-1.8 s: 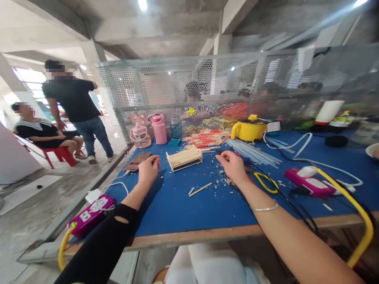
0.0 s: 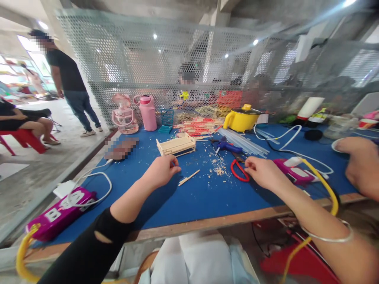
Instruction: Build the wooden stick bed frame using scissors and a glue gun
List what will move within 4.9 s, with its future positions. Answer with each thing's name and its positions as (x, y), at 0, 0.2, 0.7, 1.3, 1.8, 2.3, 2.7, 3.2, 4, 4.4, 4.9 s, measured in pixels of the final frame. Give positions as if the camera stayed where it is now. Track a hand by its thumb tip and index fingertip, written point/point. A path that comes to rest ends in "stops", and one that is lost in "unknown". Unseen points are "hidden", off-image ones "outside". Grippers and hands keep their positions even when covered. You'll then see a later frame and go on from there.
wooden stick bed frame: (176, 146) (176, 146) (176, 146) (176, 146) (181, 150) (187, 157) (186, 158) (186, 159) (184, 151) stops
scissors with red and yellow handles: (240, 166) (241, 167) (248, 167) stops
tiny wooden stick piece: hidden hidden hidden hidden (188, 149) (180, 151) (179, 152) (179, 152) (198, 161) (208, 165) (205, 189)
left hand: (180, 170)/(179, 169) (186, 179)/(181, 181) (182, 172)/(184, 168) (168, 158)/(158, 139) (175, 156)/(171, 151) (181, 162)/(179, 155) (181, 163)/(179, 156) (181, 164)/(180, 156) (177, 162)/(177, 155) (182, 163)/(181, 159) (208, 189)/(205, 198)
right hand: (245, 169)/(244, 170) (243, 171)/(249, 170) (216, 153)/(215, 155) (201, 150)/(202, 147) (188, 145)/(189, 148) (181, 149)/(180, 151) (182, 149)/(181, 151) (184, 151)/(179, 154) (186, 145)/(184, 147) (206, 163)/(207, 166) (209, 183)/(207, 185)

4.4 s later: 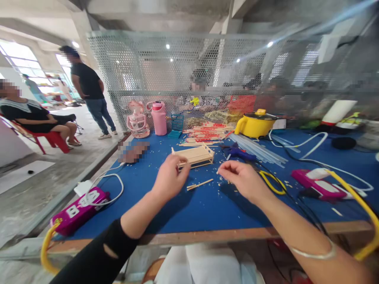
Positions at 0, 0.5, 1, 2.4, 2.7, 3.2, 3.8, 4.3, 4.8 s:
scissors with red and yellow handles: (266, 179) (266, 179) (258, 180) (239, 229) (237, 227) (240, 226) (240, 183) (262, 194) (276, 196)
tiny wooden stick piece: (218, 173) (215, 198) (208, 195) (222, 209) (221, 208) (216, 202) (207, 193) (205, 197) (196, 150)
left hand: (191, 169)/(190, 165) (218, 198)/(215, 208) (209, 194)/(210, 201) (226, 207)/(229, 212) (225, 207)/(229, 217) (219, 203)/(219, 213) (211, 193)/(210, 199) (206, 194)/(206, 203) (199, 153)/(200, 160)
right hand: (216, 170)/(217, 173) (219, 192)/(217, 194) (258, 178)/(259, 172) (229, 258)/(228, 214) (238, 240)/(224, 219) (244, 231)/(233, 217) (246, 184)/(241, 180) (272, 191)/(265, 187) (197, 151)/(195, 152)

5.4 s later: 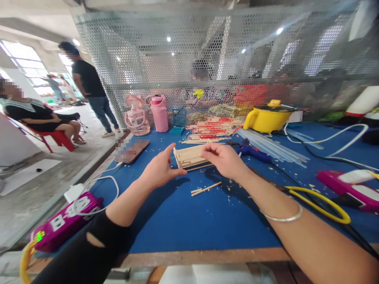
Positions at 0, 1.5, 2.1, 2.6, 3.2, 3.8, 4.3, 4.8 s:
wooden stick bed frame: (194, 157) (211, 172) (210, 171) (210, 171) (205, 171) (207, 173) (208, 173) (204, 169)
tiny wooden stick piece: (202, 154) (196, 155) (186, 160) (185, 160) (182, 159) (179, 162) (185, 159) (190, 156)
left hand: (188, 168)/(177, 142) (192, 177)/(194, 157) (190, 175)/(195, 159) (192, 170)/(193, 161) (192, 172)/(191, 163) (192, 173)/(189, 165) (193, 172)/(190, 168) (192, 168)/(192, 161)
right hand: (200, 153)/(201, 156) (197, 150)/(198, 155) (188, 158)/(186, 161) (188, 158)/(188, 163) (191, 159)/(185, 161) (182, 163)/(186, 166) (180, 165)/(184, 168) (192, 152)/(195, 157)

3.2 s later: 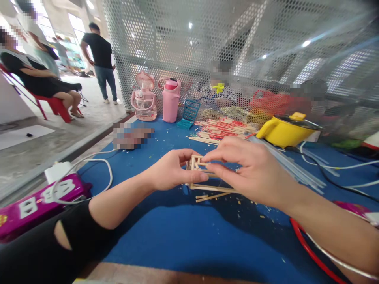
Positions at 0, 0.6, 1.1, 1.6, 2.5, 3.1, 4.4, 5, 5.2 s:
wooden stick bed frame: (221, 180) (225, 182) (227, 183) (221, 176) (222, 175) (187, 139) (212, 177) stops
tiny wooden stick piece: (200, 161) (195, 163) (202, 161) (209, 159) (248, 154) (199, 224) (213, 191) stops
left hand: (210, 179)/(205, 166) (210, 180)/(203, 169) (210, 180)/(205, 173) (211, 175)/(208, 164) (221, 173)/(210, 178) (189, 139)/(183, 146) (213, 183)/(215, 199) (217, 187)/(214, 201) (217, 187)/(215, 201)
right hand: (213, 163)/(204, 164) (200, 166)/(201, 169) (196, 168)/(199, 172) (213, 154)/(215, 161) (251, 154)/(249, 161) (200, 219)/(203, 225) (219, 186)/(219, 195) (229, 189)/(216, 189) (231, 192)/(216, 187)

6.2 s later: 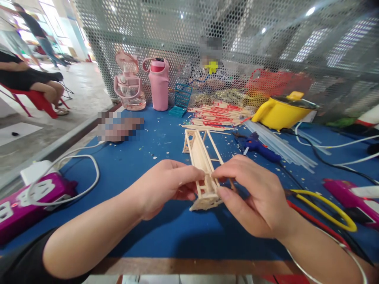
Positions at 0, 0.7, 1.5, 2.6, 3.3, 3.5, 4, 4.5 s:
wooden stick bed frame: (203, 166) (206, 167) (204, 166) (203, 166) (204, 167) (203, 168) (197, 168) (195, 167)
tiny wooden stick piece: (209, 177) (212, 175) (209, 179) (208, 180) (201, 177) stops
left hand: (207, 174)/(204, 190) (202, 161)/(203, 184) (201, 166)/(203, 185) (203, 169)/(203, 185) (211, 178)/(202, 189) (211, 179)/(203, 191) (210, 184)/(203, 192) (205, 179)/(201, 191)
right hand: (223, 187)/(213, 181) (223, 187)/(217, 184) (220, 189)/(214, 186) (218, 188)/(215, 187) (211, 176)/(200, 178) (206, 175)/(202, 182) (206, 175)/(208, 184) (205, 175)/(219, 189)

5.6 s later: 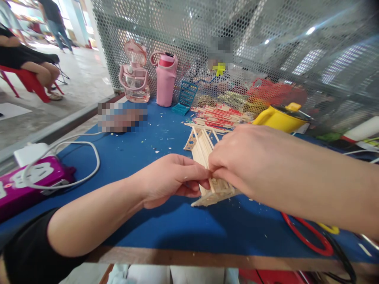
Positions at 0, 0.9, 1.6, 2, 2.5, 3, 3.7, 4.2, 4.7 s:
wooden stick bed frame: (205, 163) (212, 163) (215, 163) (214, 163) (213, 163) (212, 154) stops
tiny wooden stick piece: hidden (212, 173) (220, 167) (216, 172) (215, 170) (214, 171) stops
left hand: (216, 175)/(210, 183) (214, 173)/(208, 185) (211, 163)/(213, 179) (223, 168)/(213, 183) (222, 167)/(211, 184) (226, 167)/(214, 182) (216, 170)/(215, 184) stops
right hand: (218, 169)/(229, 180) (218, 172)/(215, 179) (229, 169)/(221, 168) (224, 176)/(220, 179) (220, 172)/(219, 177) (220, 172)/(221, 179) (229, 179)/(219, 172) (228, 176)/(218, 169) (231, 185)/(218, 179)

